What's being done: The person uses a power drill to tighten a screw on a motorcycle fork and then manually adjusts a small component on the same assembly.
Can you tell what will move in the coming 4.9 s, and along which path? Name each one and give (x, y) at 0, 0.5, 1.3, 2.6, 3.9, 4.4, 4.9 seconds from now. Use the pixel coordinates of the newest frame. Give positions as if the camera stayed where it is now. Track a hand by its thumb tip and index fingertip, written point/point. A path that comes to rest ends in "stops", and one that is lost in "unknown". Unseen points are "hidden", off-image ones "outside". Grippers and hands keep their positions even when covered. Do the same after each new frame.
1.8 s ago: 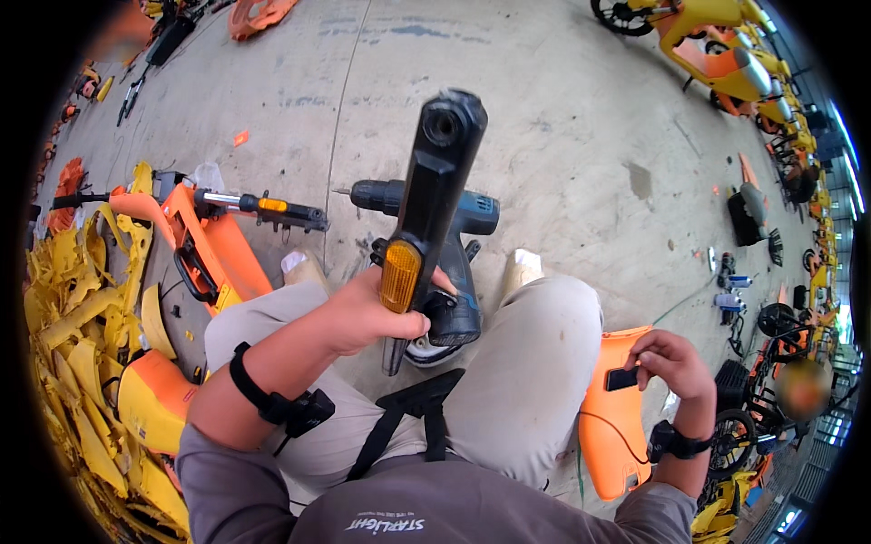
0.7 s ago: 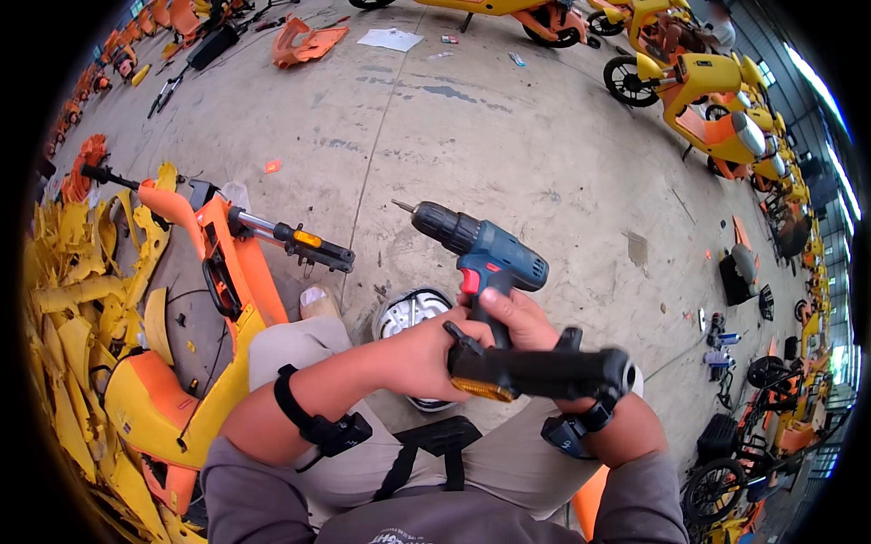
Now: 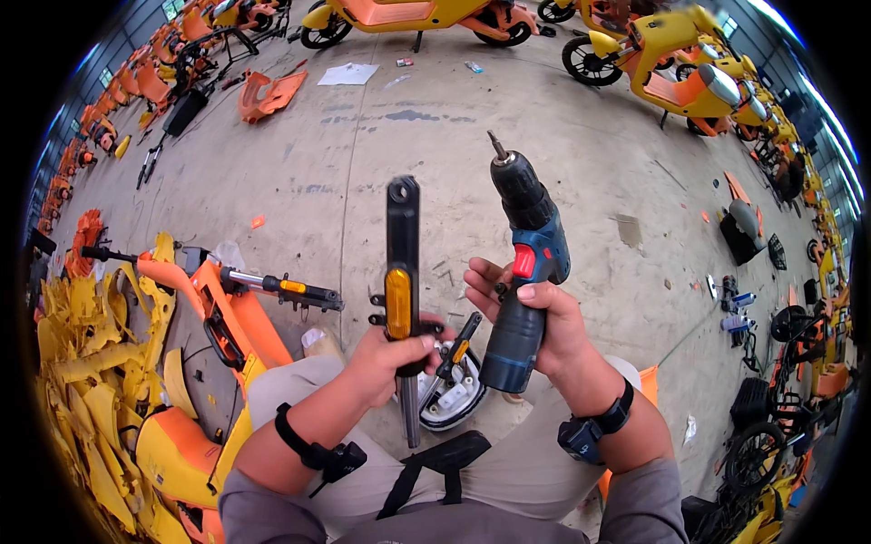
black fork leg with amber reflector and chrome tube: (403, 310) (391, 296) (376, 289) (333, 292) (340, 285) (354, 289) (372, 296)
blue and black cordless drill: (536, 254) (504, 258) (500, 252) (511, 315) (500, 333) (482, 354) (478, 378)
small black screw: (501, 290) (464, 292) (421, 304) (383, 302) (384, 300) hidden hidden
left hand: (429, 341)/(437, 319) (422, 320)/(441, 299) (402, 301)/(435, 286) (359, 311)/(389, 279) (370, 299)/(385, 280) (381, 306)/(395, 291) (394, 319)/(408, 309)
right hand: (523, 292)/(495, 266) (490, 302)/(456, 263) (482, 286)/(465, 262) (493, 355)/(478, 319) (491, 371)/(479, 350) (480, 380)/(462, 337) (488, 394)/(465, 350)

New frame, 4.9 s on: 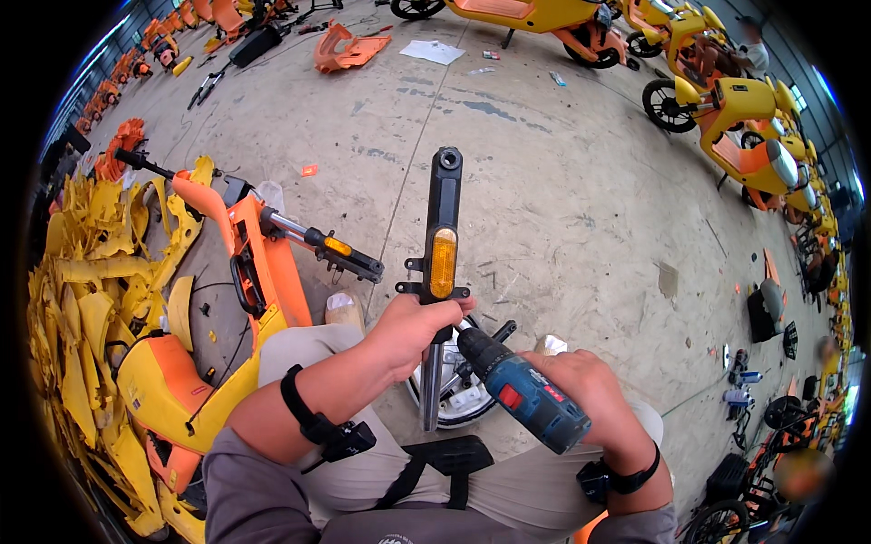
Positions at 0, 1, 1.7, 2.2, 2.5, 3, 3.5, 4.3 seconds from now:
black fork leg with amber reflector and chrome tube: (438, 280) (433, 282) (414, 263) (417, 265) (414, 260) (414, 260) (423, 265) (406, 245)
blue and black cordless drill: (531, 392) (533, 394) (540, 387) (538, 386) (539, 387) (540, 387) (559, 322) (523, 322)
left hand: (458, 310)/(469, 304) (453, 311)/(464, 304) (437, 296)/(461, 283) (441, 299)/(466, 285) (440, 295)/(465, 280) (439, 291)/(463, 275) (449, 297)/(474, 282) (437, 267)/(451, 254)
right hand: (536, 410)/(526, 360) (544, 399)/(526, 355) (539, 392)/(534, 343) (538, 394)/(532, 343) (542, 391)/(535, 342) (542, 390)/(536, 343) (531, 347)/(532, 319) (516, 362)/(556, 279)

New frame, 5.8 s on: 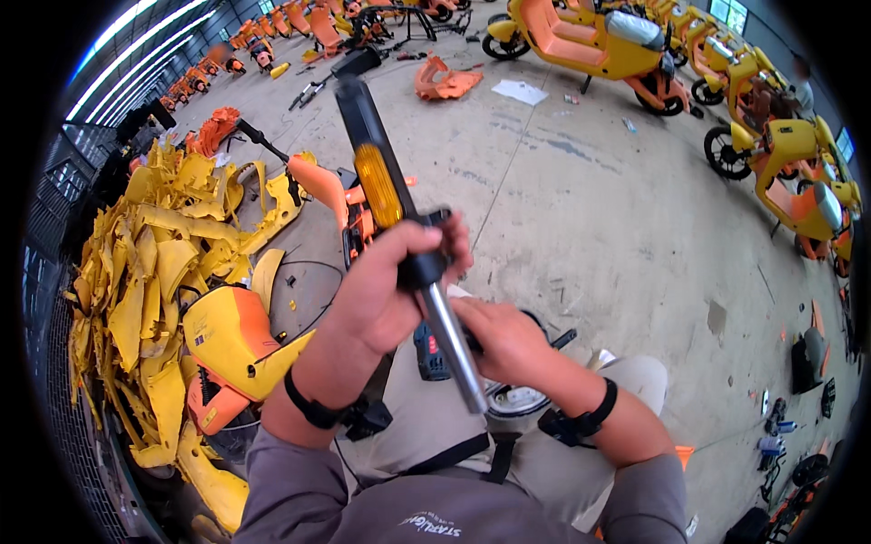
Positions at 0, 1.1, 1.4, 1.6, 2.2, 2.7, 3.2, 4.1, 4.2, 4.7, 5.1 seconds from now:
black fork leg with amber reflector and chrome tube: (400, 218) (438, 280) (442, 282) (443, 281) (458, 285) (472, 291) (475, 290) (480, 293) stops
blue and black cordless drill: (438, 344) (447, 312) stops
left hand: (427, 232)/(454, 218) (462, 300)/(484, 286) (467, 300)/(485, 289) (468, 299)/(486, 289) (463, 311)/(487, 299) (472, 316)/(493, 312) (474, 314)/(494, 312) (480, 317)/(497, 311) (480, 317)/(497, 315) stops
right hand: (478, 347)/(451, 299) (481, 325)/(484, 308) (486, 320)/(487, 305) (508, 303)/(507, 289) (505, 303)/(503, 286) (504, 305)/(499, 289) (503, 309)/(501, 292) (506, 309)/(515, 305) (504, 310)/(514, 301) (522, 317)/(513, 301) (520, 318)/(518, 305)

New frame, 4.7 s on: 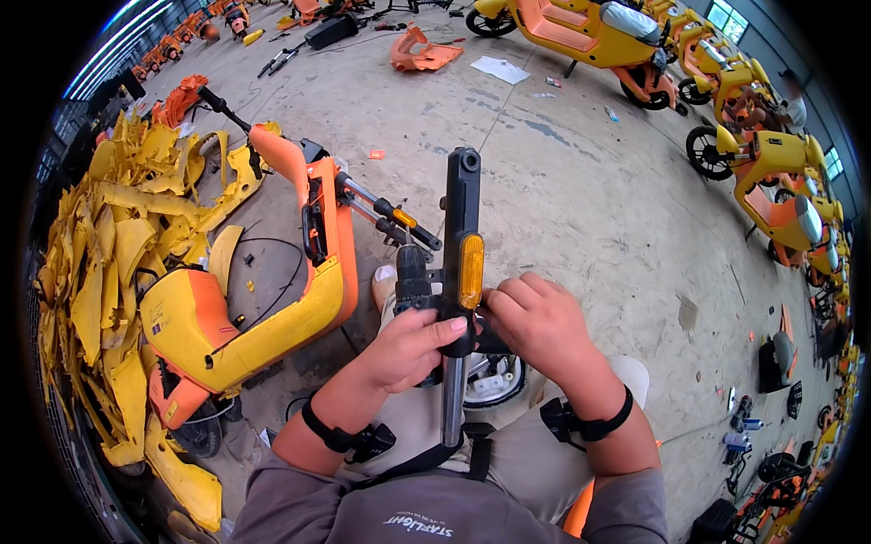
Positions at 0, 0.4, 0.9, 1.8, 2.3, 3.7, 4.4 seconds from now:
black fork leg with amber reflector and chrome tube: (460, 290) (462, 291) (462, 291) (450, 288) (431, 281) (457, 223) (453, 229)
blue and black cordless drill: (418, 310) (418, 310) (418, 310) (418, 310) (430, 332) (573, 329) (575, 327)
small black screw: hidden hidden hidden (477, 300) hidden (499, 221) (499, 225)
left hand: (459, 318)/(476, 318) (459, 317)/(476, 317) (458, 325)/(475, 313) (448, 307)/(472, 292) (438, 314)/(465, 283) (502, 247)/(502, 215) (502, 250)/(499, 215)
right hand: (502, 318)/(493, 299) (499, 318)/(498, 305) (500, 317)/(497, 299) (501, 327)/(507, 273) (466, 343)/(460, 308) (543, 349)/(550, 336) (537, 360)/(540, 345)

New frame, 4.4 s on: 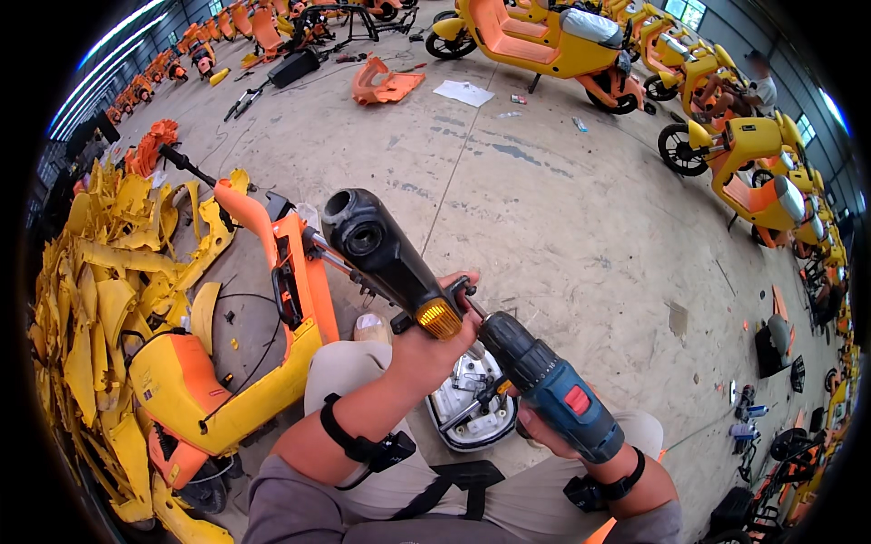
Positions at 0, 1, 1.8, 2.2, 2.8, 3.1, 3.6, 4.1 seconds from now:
black fork leg with amber reflector and chrome tube: (421, 301) (419, 332) (423, 332) (424, 336) (429, 331) (432, 322) (387, 281) (290, 282)
blue and black cordless drill: (557, 393) (563, 395) (568, 399) (568, 398) (560, 401) (554, 406) (566, 379) (494, 351)
left hand: (474, 318)/(468, 278) (476, 326)/(466, 286) (473, 334)/(468, 324) (471, 337)/(466, 328) (478, 336)/(469, 326) (476, 337)/(470, 327) (437, 299)/(428, 275) (362, 307)/(367, 291)
right hand: (522, 420)/(524, 405) (520, 427)/(514, 365) (524, 431)/(520, 411) (521, 432)/(518, 419) (518, 424)/(508, 393) (521, 419)/(518, 401) (529, 402)/(530, 386) (466, 373)/(472, 346)

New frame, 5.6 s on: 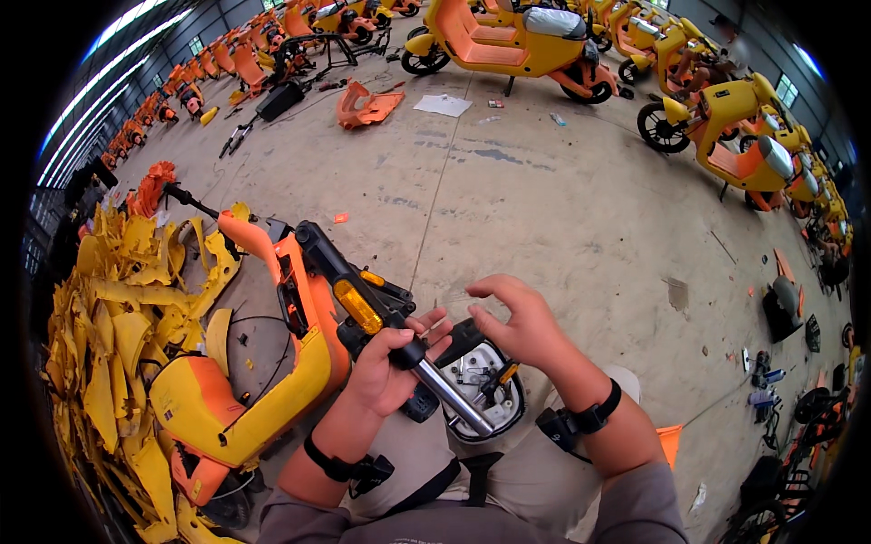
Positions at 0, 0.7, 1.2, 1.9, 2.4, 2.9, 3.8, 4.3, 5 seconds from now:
black fork leg with amber reflector and chrome tube: (376, 318) (399, 311) (435, 307) (452, 321) (452, 323) (454, 324) (457, 324) (457, 325) (438, 326)
small black screw: hidden (483, 296) (474, 310) (446, 304) (440, 308) (440, 312) (447, 315) (448, 315) hidden
left hand: (407, 332)/(420, 329) (432, 325)/(438, 319) (447, 348)/(464, 336) (463, 360)/(477, 346) (465, 363)/(476, 350) (467, 366)/(478, 350) (467, 366)/(478, 351) (466, 368)/(477, 353) (436, 359)/(449, 338)
right hand: (475, 312)/(473, 288) (481, 303)/(483, 297) (480, 318)/(474, 301) (461, 319)/(458, 304) (455, 317)/(454, 303) (450, 320)/(456, 304) (456, 328)/(457, 308) (453, 327)/(459, 308) (432, 326)/(445, 308)

